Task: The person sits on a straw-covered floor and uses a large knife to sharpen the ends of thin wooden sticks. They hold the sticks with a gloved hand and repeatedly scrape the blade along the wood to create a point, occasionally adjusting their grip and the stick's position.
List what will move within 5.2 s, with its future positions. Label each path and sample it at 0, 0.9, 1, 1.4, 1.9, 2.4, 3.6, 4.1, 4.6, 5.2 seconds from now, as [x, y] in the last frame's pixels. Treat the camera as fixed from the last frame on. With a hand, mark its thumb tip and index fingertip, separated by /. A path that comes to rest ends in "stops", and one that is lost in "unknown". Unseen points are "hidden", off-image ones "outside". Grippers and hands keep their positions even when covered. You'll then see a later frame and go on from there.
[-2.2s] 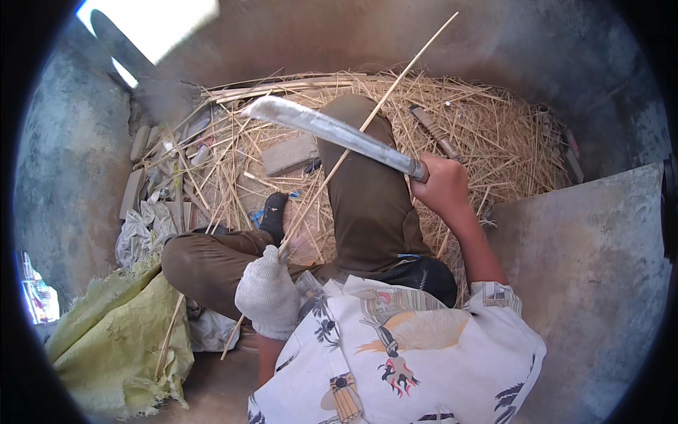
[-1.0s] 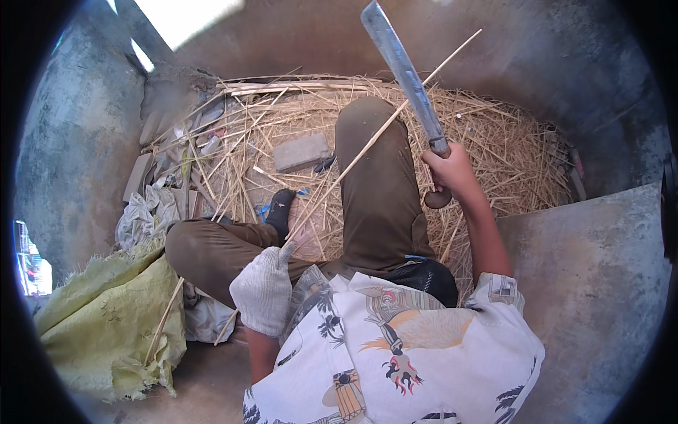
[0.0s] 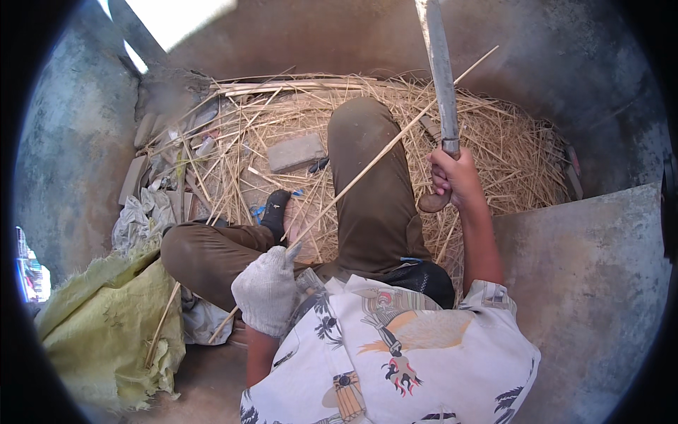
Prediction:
large knife with wooden handle: [446, 98] [484, 28] outside outside outside [374, 17] [208, 146] [237, 123] [208, 172] [200, 175]
long thin wooden stick: [347, 188] [316, 83] [323, 35] [346, 45] [306, 37] [121, 86] [84, 167] [95, 165] [108, 202] [114, 204]
left hand: [291, 251]/[283, 264] [180, 178]/[174, 179] [187, 150]/[183, 150] [257, 144]/[250, 135] [294, 77]/[299, 77] [127, 92]/[169, 80] [69, 173]/[96, 136] [96, 171]/[118, 128] [70, 249]/[125, 209] [71, 255]/[115, 206]
right hand: [426, 156]/[435, 165] [430, 37]/[424, 43] outside/[407, 8] [340, 18]/[337, 40] [334, 34]/[326, 49] [347, 56]/[352, 67] [264, 194]/[277, 190] [271, 172]/[282, 173] [268, 204]/[277, 193] [255, 212]/[266, 196]

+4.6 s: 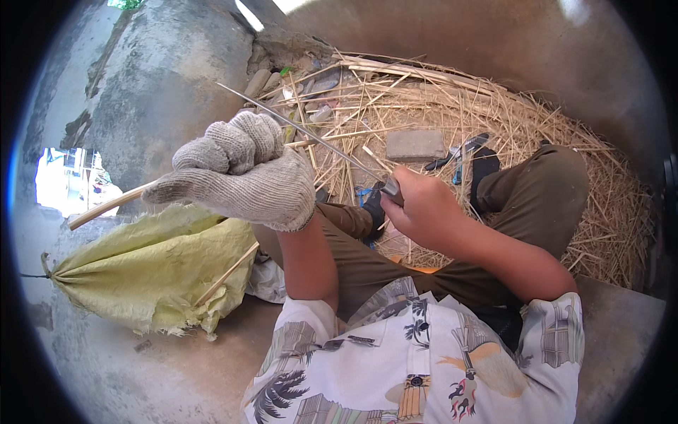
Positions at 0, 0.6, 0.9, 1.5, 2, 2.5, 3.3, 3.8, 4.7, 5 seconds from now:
large knife with wooden handle: [331, 148] [320, 148] [322, 142] [304, 154] [324, 139] [318, 147] [305, 155] [302, 152] [327, 131] [334, 127]
long thin wooden stick: [212, 166] [218, 166] [229, 165] [243, 171] [250, 174] [248, 183] [246, 199] [247, 206] [244, 214] [227, 208]
left hand: [152, 209]/[232, 177] [152, 209]/[219, 170] [159, 213]/[235, 180] [145, 249]/[209, 217] [141, 264]/[209, 225] [124, 278]/[180, 249] [116, 317]/[167, 292] [128, 332]/[172, 310] [122, 343]/[169, 317] [115, 303]/[165, 284]
right hand: [387, 199]/[400, 190] [370, 201]/[386, 189] [373, 197]/[388, 184] [367, 202]/[377, 187] [373, 191]/[386, 176] [376, 194]/[385, 179] [365, 201]/[374, 186] [366, 201]/[378, 185] [387, 168]/[398, 161] [374, 186]/[383, 179]

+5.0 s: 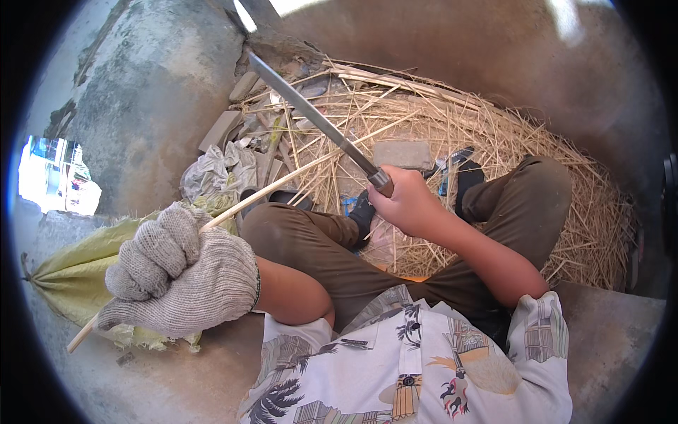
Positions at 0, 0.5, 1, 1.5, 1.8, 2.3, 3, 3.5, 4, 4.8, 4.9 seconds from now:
large knife with wooden handle: [334, 135] [324, 134] [289, 182] [323, 145] [334, 136] [331, 128] [301, 160] [290, 172] [296, 170] [306, 156] [311, 143]
long thin wooden stick: [228, 214] [238, 220] [239, 212] [236, 217] [235, 219] [245, 229] [241, 199] [237, 208] [228, 199] [230, 211] [235, 208]
left hand: [100, 320]/[158, 299] [109, 352]/[160, 329] [109, 349]/[162, 320] [118, 370]/[161, 337] [133, 387]/[170, 347] [174, 414]/[203, 364] [153, 349]/[199, 289] [159, 371]/[202, 303] [138, 343]/[187, 289] [151, 367]/[188, 309] [160, 380]/[190, 320]
right hand: [372, 196]/[380, 190] [387, 177]/[394, 163] [368, 204]/[377, 187] [375, 191]/[385, 179] [382, 182]/[393, 171] [382, 183]/[393, 175] [370, 203]/[380, 190] [369, 204]/[382, 192] [372, 202]/[381, 188] [375, 190]/[381, 172] [377, 185]/[385, 168]

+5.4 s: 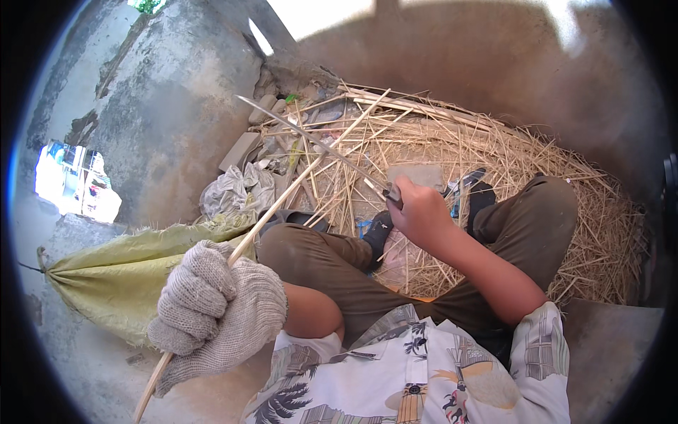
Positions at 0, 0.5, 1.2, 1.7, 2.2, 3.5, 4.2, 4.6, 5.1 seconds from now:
large knife with wooden handle: [339, 156] [328, 167] [307, 196] [328, 175] [310, 204] [313, 198] [353, 155] [357, 139] [355, 144]
long thin wooden stick: [249, 237] [242, 231] [248, 229] [242, 238] [254, 255] [245, 244] [227, 220] [233, 205] [241, 218]
left hand: [169, 386]/[202, 342] [145, 350]/[190, 319] [152, 366]/[197, 329] [142, 355]/[196, 321] [149, 395]/[196, 368] [133, 360]/[182, 342] [115, 332]/[165, 297] [181, 246]/[261, 215] [155, 291]/[217, 264]
right hand: [390, 203]/[400, 193] [385, 213]/[394, 201] [380, 228]/[389, 217] [378, 224]/[389, 214] [385, 219]/[393, 212] [384, 211]/[392, 202] [394, 194]/[402, 189] [394, 196]/[405, 192] [402, 182]/[410, 169]

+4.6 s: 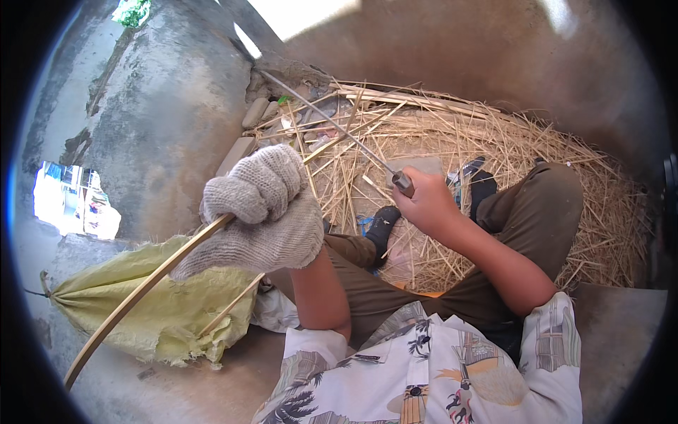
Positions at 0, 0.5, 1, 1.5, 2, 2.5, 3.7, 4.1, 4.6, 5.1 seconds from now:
large knife with wooden handle: [352, 138] [350, 143] [329, 156] [415, 128] [455, 129] [412, 137] [348, 183] [315, 187] [317, 184] [334, 166]
long thin wooden stick: [226, 219] [236, 231] [233, 221] [245, 259] [222, 212] [250, 146] [260, 206] [255, 226] [257, 235] [263, 236]
left hand: [176, 265]/[256, 227] [156, 312]/[215, 280] [146, 296]/[204, 274] [133, 370]/[162, 359] [146, 235]/[217, 233] [237, 159]/[299, 152] [170, 270]/[253, 239] [133, 329]/[189, 311] [151, 381]/[191, 356] [151, 390]/[195, 371]
right hand: [394, 193]/[405, 188] [401, 178]/[407, 164] [394, 187]/[400, 176] [443, 165]/[449, 160] [440, 143]/[449, 146] [412, 183]/[422, 189] [380, 232]/[395, 225] [373, 237]/[388, 222] [385, 227]/[391, 205] [388, 215]/[400, 204]

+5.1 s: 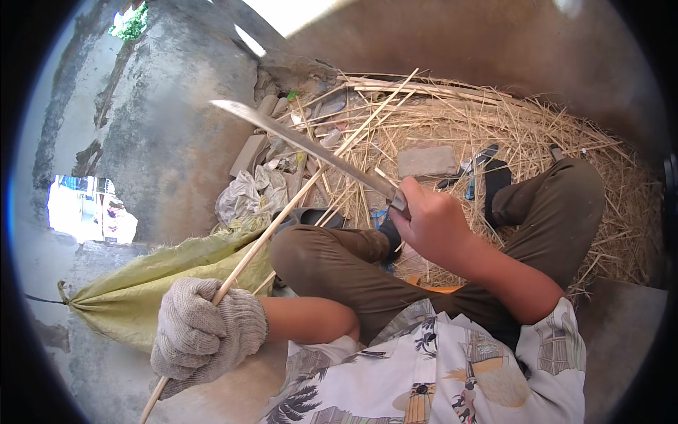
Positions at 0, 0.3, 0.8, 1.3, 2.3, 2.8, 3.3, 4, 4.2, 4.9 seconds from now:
large knife with wooden handle: [337, 162] [351, 138] [355, 152] [374, 150] [333, 175] [330, 174] [302, 205] [319, 184] [340, 155] [336, 180]
long thin wooden stick: [263, 238] [266, 247] [279, 253] [297, 255] [245, 241] [246, 225] [244, 229] [245, 240] [257, 239] [249, 247]
left hand: [158, 384]/[200, 367] [164, 402]/[202, 383] [170, 405]/[213, 382] [171, 403]/[211, 381] [178, 342]/[225, 311] [169, 336]/[215, 292] [184, 356]/[219, 301] [173, 382]/[203, 339] [173, 391]/[202, 355] [159, 391]/[190, 368]
right hand: [394, 210]/[405, 198] [400, 194]/[411, 184] [396, 203]/[408, 191] [407, 190]/[419, 180] [389, 217]/[397, 204] [385, 222]/[398, 208] [378, 235]/[390, 222] [393, 214]/[395, 197] [402, 193]/[406, 181] [406, 191]/[410, 179]

